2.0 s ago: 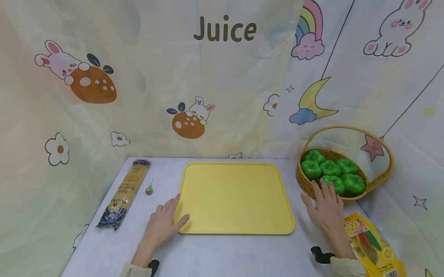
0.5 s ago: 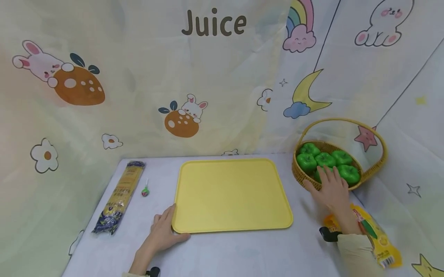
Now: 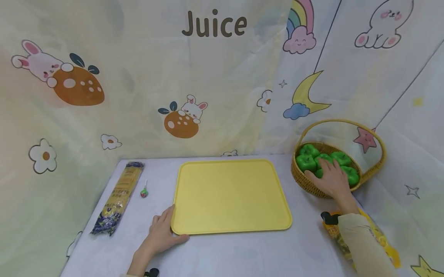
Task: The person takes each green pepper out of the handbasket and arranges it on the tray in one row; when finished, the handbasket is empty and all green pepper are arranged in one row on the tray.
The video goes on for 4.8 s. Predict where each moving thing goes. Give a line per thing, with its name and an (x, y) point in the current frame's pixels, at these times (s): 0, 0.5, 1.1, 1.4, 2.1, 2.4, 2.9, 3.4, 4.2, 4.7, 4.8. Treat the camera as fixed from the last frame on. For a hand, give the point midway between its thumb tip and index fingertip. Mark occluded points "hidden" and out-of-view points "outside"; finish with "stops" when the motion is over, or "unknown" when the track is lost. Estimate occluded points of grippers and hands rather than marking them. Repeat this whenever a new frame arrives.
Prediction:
green bell pepper: (305, 162) (305, 162) (305, 162) (305, 164) (306, 161) (306, 159) (307, 156) (298, 154) (266, 162) (246, 172) (242, 173)
right hand: (315, 165) (309, 162) (308, 163) (308, 163) (309, 161) (310, 158) (310, 155) (303, 153) (271, 162) (249, 172) (245, 174)

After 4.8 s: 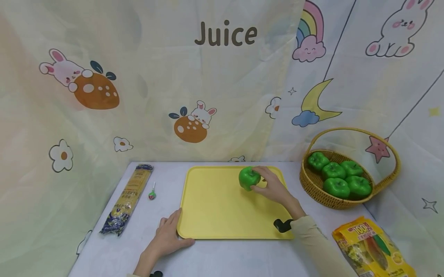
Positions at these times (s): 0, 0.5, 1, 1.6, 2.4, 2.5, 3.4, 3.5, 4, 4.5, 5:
green bell pepper: (249, 178) (230, 185) (218, 188) (206, 187) (192, 188) (191, 188) stops
right hand: (252, 179) (233, 186) (221, 189) (210, 188) (195, 189) (194, 189) (189, 189) (190, 189) (189, 189) (199, 185) (226, 174)

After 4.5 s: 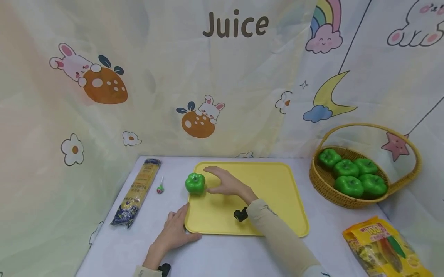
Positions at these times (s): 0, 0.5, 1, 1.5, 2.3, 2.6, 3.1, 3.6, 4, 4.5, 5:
right hand: (207, 181) (234, 170) (257, 165) (291, 162) (336, 167) (346, 170) (358, 174) (361, 177) (360, 179) (359, 179) (354, 178)

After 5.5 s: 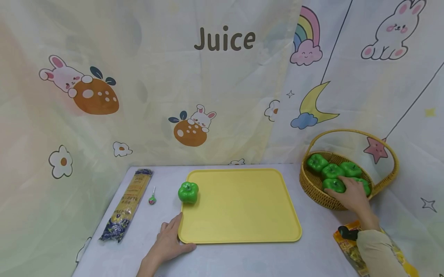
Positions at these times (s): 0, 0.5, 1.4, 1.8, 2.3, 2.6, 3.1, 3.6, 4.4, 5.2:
green bell pepper: (334, 187) (334, 187) (335, 183) (333, 178) (323, 173) (315, 170) (293, 172) (273, 179) (256, 190) (247, 196)
right hand: (336, 184) (335, 185) (337, 182) (335, 176) (326, 169) (317, 166) (298, 169) (275, 178) (258, 190) (248, 196)

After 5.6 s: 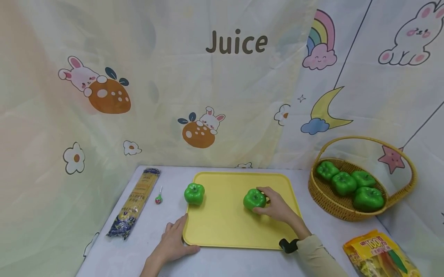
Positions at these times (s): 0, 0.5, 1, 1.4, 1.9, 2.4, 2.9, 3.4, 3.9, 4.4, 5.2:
green bell pepper: (255, 200) (255, 201) (250, 200) (241, 199) (224, 196) (215, 196) stops
right hand: (256, 200) (256, 201) (250, 201) (241, 200) (225, 197) (215, 197) (213, 196) (214, 196) (220, 193) (238, 185) (287, 170)

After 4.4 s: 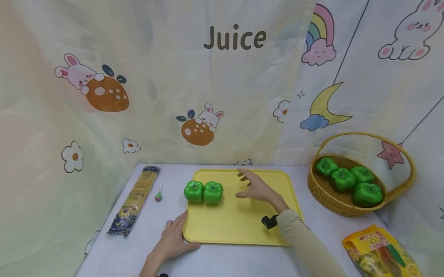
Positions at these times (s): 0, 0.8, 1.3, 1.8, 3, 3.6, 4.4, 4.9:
right hand: (238, 182) (286, 167) (322, 159) (339, 160) (349, 165) (344, 170) stops

